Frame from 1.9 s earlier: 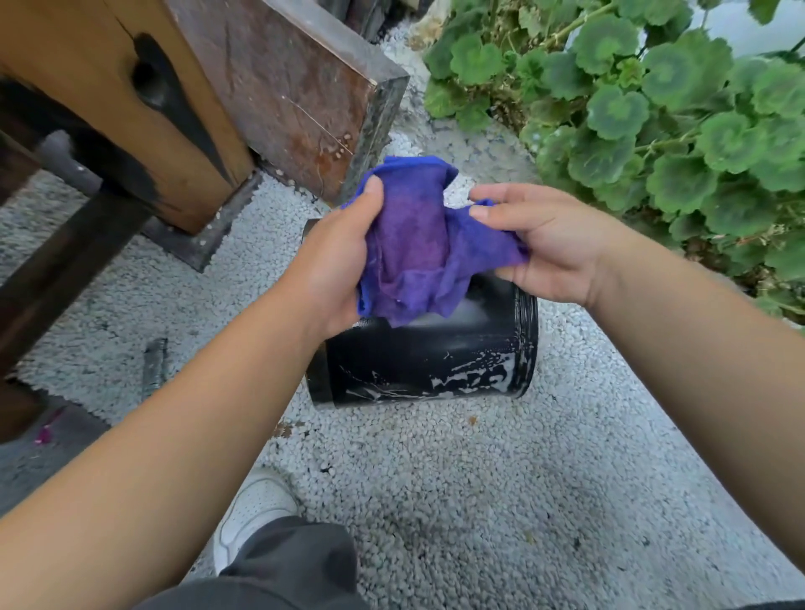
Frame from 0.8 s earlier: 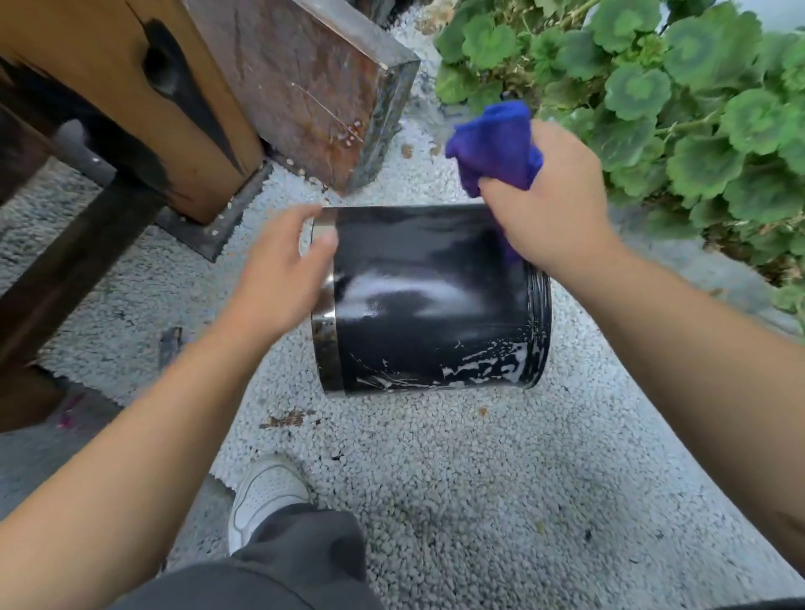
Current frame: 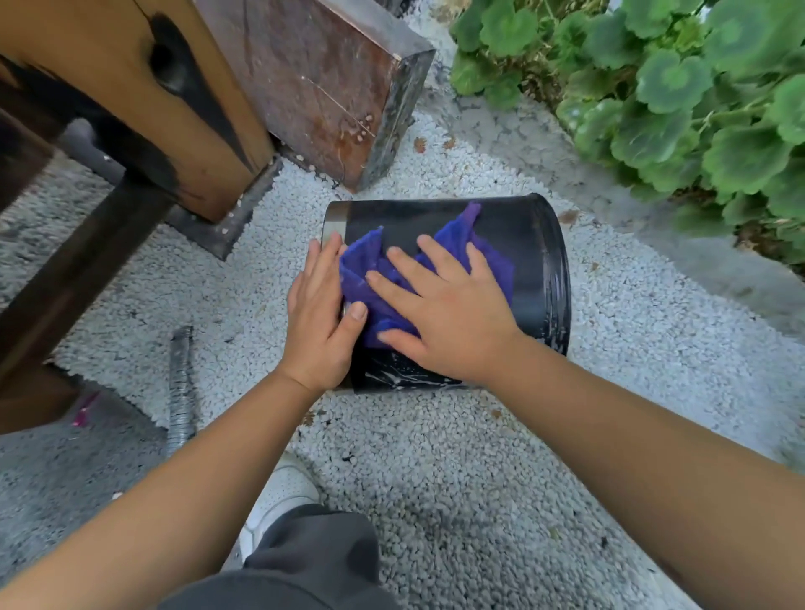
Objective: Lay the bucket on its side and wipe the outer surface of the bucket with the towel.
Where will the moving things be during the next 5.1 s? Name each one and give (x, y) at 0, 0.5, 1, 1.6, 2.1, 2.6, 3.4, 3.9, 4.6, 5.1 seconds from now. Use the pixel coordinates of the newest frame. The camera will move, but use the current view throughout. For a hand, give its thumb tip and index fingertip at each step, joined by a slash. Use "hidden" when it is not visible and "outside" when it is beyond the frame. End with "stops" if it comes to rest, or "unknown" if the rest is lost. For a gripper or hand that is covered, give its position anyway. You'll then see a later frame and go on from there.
black bucket with silver rim: (443, 289) (437, 292) (450, 322) (460, 339) (448, 325) (450, 304) (469, 301) (466, 302) (462, 280) (463, 278)
purple towel: (421, 277) (490, 268) (485, 252) (492, 244) (366, 257) (450, 259) (530, 195) (521, 241) (472, 364) (495, 234)
left hand: (366, 294)/(341, 244) (353, 298)/(322, 243) (334, 296)/(356, 293) (366, 321)/(337, 257) (366, 281)/(307, 208) (355, 218)/(316, 179) (382, 240)/(347, 226) (385, 227)/(356, 230) (386, 199)/(364, 223) (377, 177)/(360, 216)
right hand: (385, 330)/(380, 272) (469, 312)/(479, 254) (479, 240)/(502, 258) (476, 229)/(486, 244) (349, 248)/(357, 255) (465, 306)/(449, 279) (535, 204)/(533, 207) (531, 266)/(537, 266) (507, 362)/(487, 363) (484, 300)/(491, 274)

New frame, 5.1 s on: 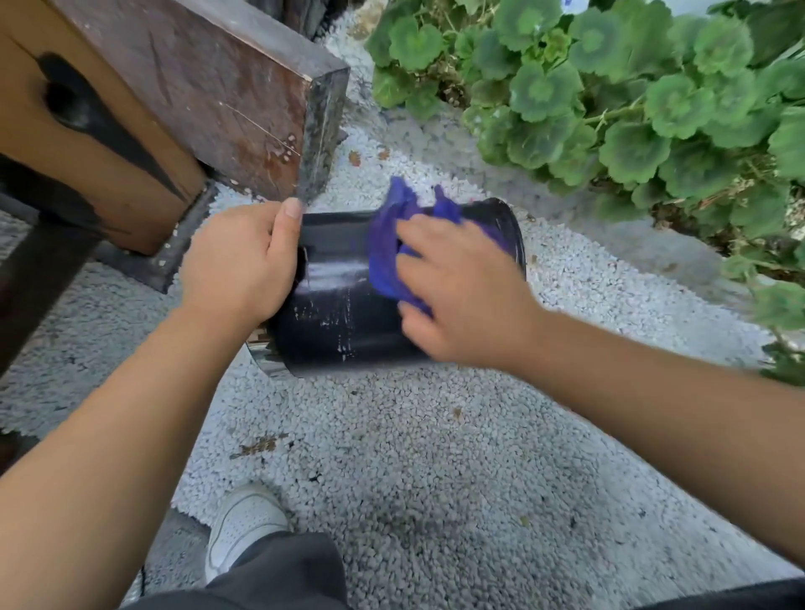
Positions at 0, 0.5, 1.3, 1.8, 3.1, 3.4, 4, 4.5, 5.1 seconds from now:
black bucket with silver rim: (387, 287) (390, 273) (385, 277) (383, 262) (372, 239) (378, 230) (374, 242) (374, 231) (362, 235)
purple towel: (413, 241) (349, 375) (316, 234) (325, 376) (427, 239) (346, 343) (387, 167) (332, 311) (526, 293)
left hand: (289, 198)/(284, 236) (280, 176)/(283, 218) (240, 217)/(252, 187) (264, 197)/(274, 177) (343, 186)/(319, 144) (342, 181)/(320, 139) (326, 165)/(316, 143) (324, 165)/(317, 144) (284, 299)/(274, 294)
right hand: (410, 305)/(415, 280) (373, 391)/(375, 401) (300, 283)/(325, 251) (370, 384)/(369, 395) (423, 308)/(407, 283) (375, 372)/(361, 373) (400, 217)/(383, 181) (361, 329)/(354, 338) (533, 293)/(519, 243)

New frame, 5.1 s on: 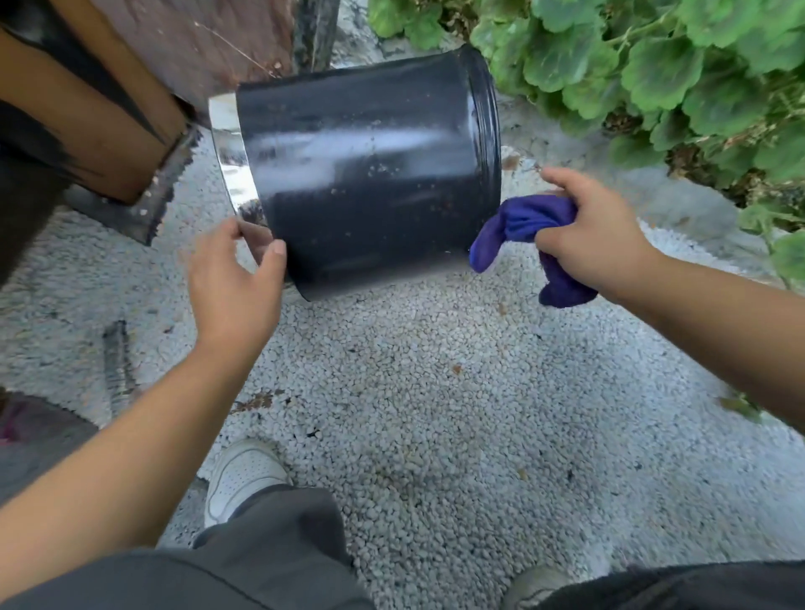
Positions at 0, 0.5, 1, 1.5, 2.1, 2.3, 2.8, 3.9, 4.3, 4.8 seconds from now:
black bucket with silver rim: (358, 174) (364, 247) (359, 281) (358, 277) (354, 275) (354, 273) (354, 273) (369, 248) (378, 231) (377, 231)
purple towel: (535, 239) (542, 245) (518, 267) (447, 222) (501, 414) (520, 389) (509, 433) (555, 232) (582, 160) (440, 245)
left hand: (275, 243)/(264, 239) (233, 184)/(238, 178) (388, 265)/(373, 213) (385, 250)/(372, 200) (388, 233)/(372, 185) (389, 228)/(375, 181) (392, 223)/(376, 178) (218, 93)/(238, 83) (258, 143)/(262, 121) (263, 124)/(270, 115)
right hand: (542, 238)/(529, 184) (529, 236)/(517, 223) (514, 260)/(505, 239) (459, 241)/(430, 218) (519, 432)/(494, 435) (540, 393)/(510, 393) (523, 433)/(513, 427) (497, 166)/(535, 189) (536, 70)/(542, 115) (442, 297)/(439, 281)

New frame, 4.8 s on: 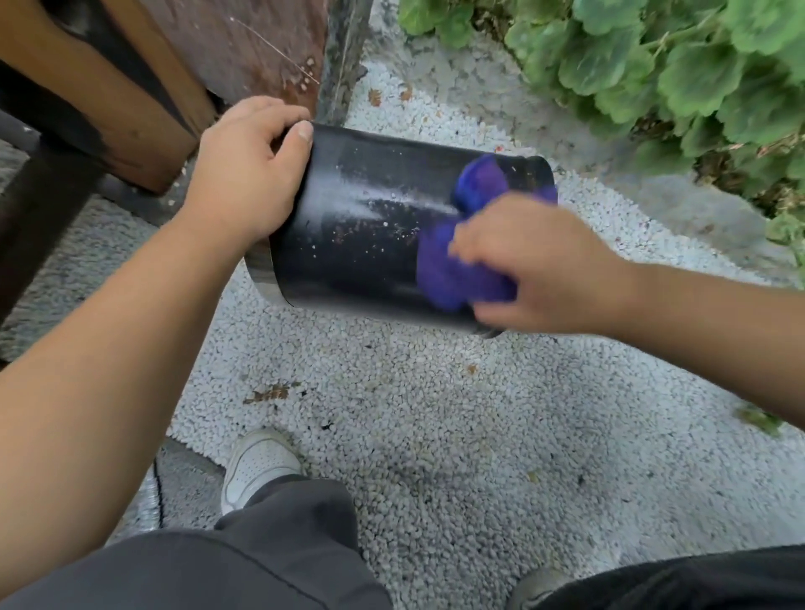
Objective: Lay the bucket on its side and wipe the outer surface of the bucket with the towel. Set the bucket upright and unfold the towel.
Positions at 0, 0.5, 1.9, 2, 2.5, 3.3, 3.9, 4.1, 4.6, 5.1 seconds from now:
black bucket with silver rim: (402, 229) (391, 227) (396, 223) (397, 215) (399, 221) (421, 196) (443, 172) (429, 171) (421, 145) (425, 138)
purple towel: (468, 245) (472, 180) (397, 200) (392, 310) (578, 317) (596, 293) (608, 276) (610, 242) (567, 251) (733, 161)
left hand: (299, 121)/(303, 112) (279, 122)/(301, 110) (287, 85)/(306, 104) (296, 103)/(306, 105) (293, 151)/(299, 175) unknown
right hand: (468, 297)/(465, 281) (454, 200)/(437, 157) (417, 250)/(406, 230) (424, 339)/(418, 331) (552, 285)/(544, 238) unknown

